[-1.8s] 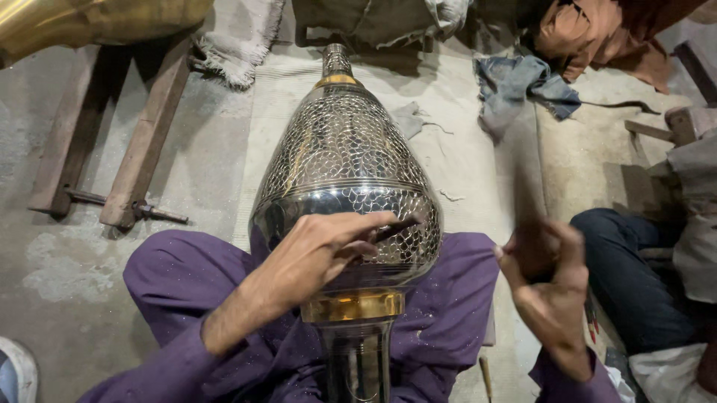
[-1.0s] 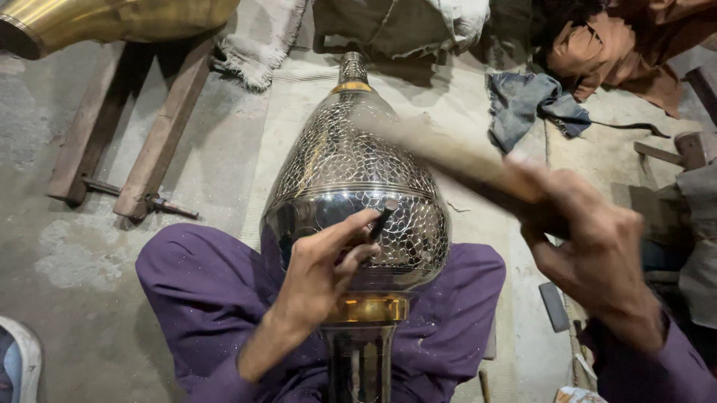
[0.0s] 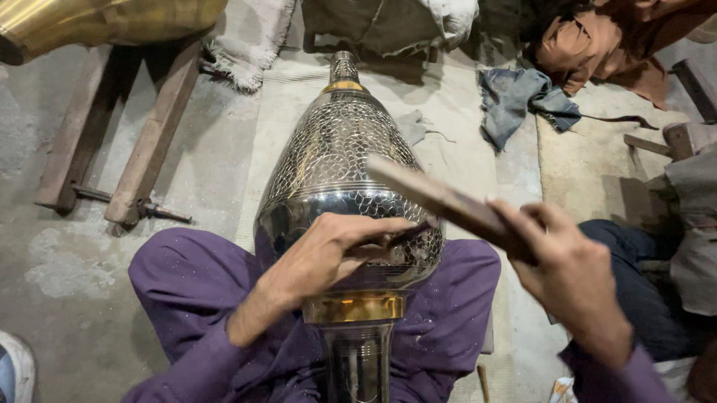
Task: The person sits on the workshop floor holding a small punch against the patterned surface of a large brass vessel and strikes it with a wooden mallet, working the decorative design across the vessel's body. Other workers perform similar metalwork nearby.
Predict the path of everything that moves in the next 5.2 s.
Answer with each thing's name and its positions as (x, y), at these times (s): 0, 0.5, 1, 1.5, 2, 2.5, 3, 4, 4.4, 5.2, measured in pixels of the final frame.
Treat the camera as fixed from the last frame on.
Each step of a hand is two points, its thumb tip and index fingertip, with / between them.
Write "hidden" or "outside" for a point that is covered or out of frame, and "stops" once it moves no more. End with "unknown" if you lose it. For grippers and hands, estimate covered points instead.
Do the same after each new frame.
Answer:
flat wooden mallet stick: (457, 209) (478, 251) (478, 243) (476, 250) (484, 252) (445, 203) (346, 208) (456, 190) (605, 254) (454, 214)
small metal punch: (408, 234) (403, 245) (422, 248) (420, 255) (404, 246) (341, 234) (350, 241) (405, 233) (416, 258) (399, 233)
left hand: (386, 257)/(411, 220) (383, 261)/(418, 234) (392, 260)/(423, 236) (391, 264)/(425, 240) (384, 257)/(415, 235) (364, 246)/(331, 211) (366, 247)/(341, 229) (382, 252)/(413, 219) (387, 264)/(425, 243) (372, 250)/(401, 214)
right hand: (508, 252)/(495, 200) (516, 285)/(533, 253) (503, 289)/(519, 259) (500, 293)/(515, 269) (492, 292)/(508, 263) (519, 227)/(489, 184) (443, 177)/(382, 147) (507, 241)/(494, 187) (507, 285)/(537, 246) (516, 259)/(513, 216)

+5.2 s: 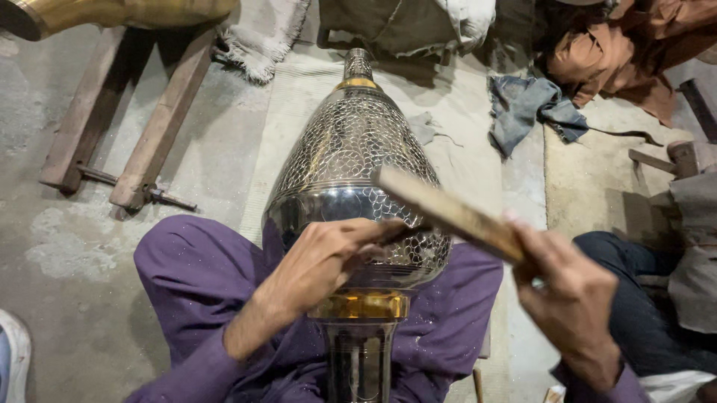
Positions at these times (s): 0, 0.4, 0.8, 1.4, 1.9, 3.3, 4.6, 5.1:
flat wooden mallet stick: (457, 218) (489, 137) (416, 187) (450, 193) (460, 256) (563, 343) (359, 130) (346, 144)
small metal punch: (403, 234) (379, 220) (367, 223) (374, 219) (428, 256) (430, 289) (342, 222) (351, 220)
left hand: (374, 250)/(407, 215) (371, 244)/(374, 206) (373, 246)/(366, 213) (378, 234)/(375, 201) (398, 266)/(436, 239) (390, 265)/(435, 274) (362, 242)/(337, 207) (367, 240)/(354, 209)
right hand: (516, 267)/(516, 224) (540, 222)/(530, 161) (516, 206)/(476, 163) (530, 235)/(518, 179) (493, 302)/(500, 271) (487, 316)/(507, 312) (492, 186)/(463, 115) (469, 176)/(427, 121)

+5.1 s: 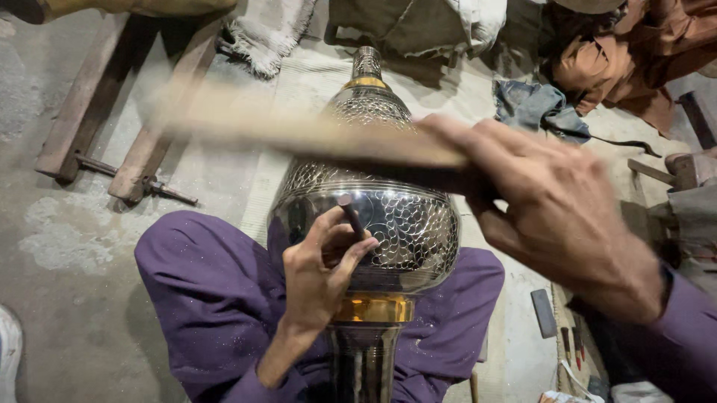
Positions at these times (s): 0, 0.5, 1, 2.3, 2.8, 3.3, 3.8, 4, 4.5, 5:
flat wooden mallet stick: (353, 143) (458, 160) (461, 232) (448, 202) (437, 184) (428, 171) (333, 146) (348, 186) (368, 210) (397, 200)
small metal punch: (353, 219) (378, 218) (413, 242) (396, 228) (377, 217) (354, 222) (350, 230) (344, 233) (346, 248) (353, 242)
left hand: (368, 241)/(356, 209) (370, 247)/(378, 210) (383, 259)/(424, 234) (373, 255)/(395, 213) (368, 246)/(366, 206) (368, 243)/(355, 214) (366, 243)/(354, 228) (366, 246)/(354, 236) (370, 253)/(355, 245) (364, 246)/(345, 233)
right hand: (475, 180)/(436, 123) (518, 211)/(509, 157) (512, 280)/(503, 230) (524, 239)/(517, 195) (528, 210)/(493, 161) (516, 182)/(458, 141) (488, 167)/(423, 136) (462, 176)/(397, 135) (445, 195)/(384, 161) (485, 190)/(422, 151)

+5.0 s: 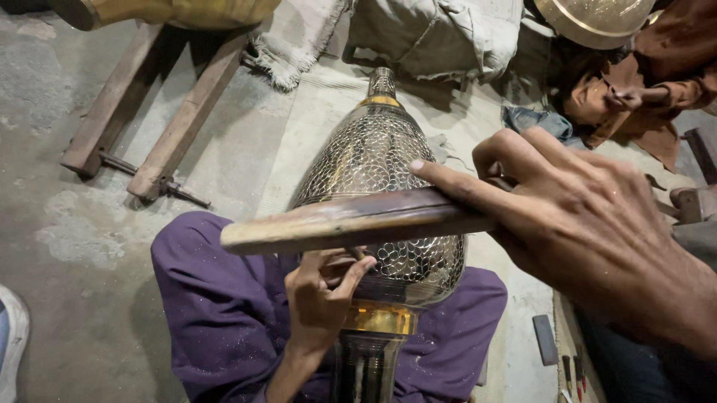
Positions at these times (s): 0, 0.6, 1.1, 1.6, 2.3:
flat wooden mallet stick: (403, 215) (420, 205) (413, 219) (425, 228) (438, 170)
small metal punch: (356, 254) (349, 253) (348, 264) (345, 271) (338, 228)
left hand: (367, 259)/(349, 245) (366, 261)/(352, 245) (362, 267)/(343, 253) (363, 267)/(347, 248) (359, 248)/(336, 217)
right hand: (491, 210)/(431, 169) (471, 203)/(417, 165) (422, 212)/(376, 177) (452, 222)/(414, 182) (479, 170)/(434, 139)

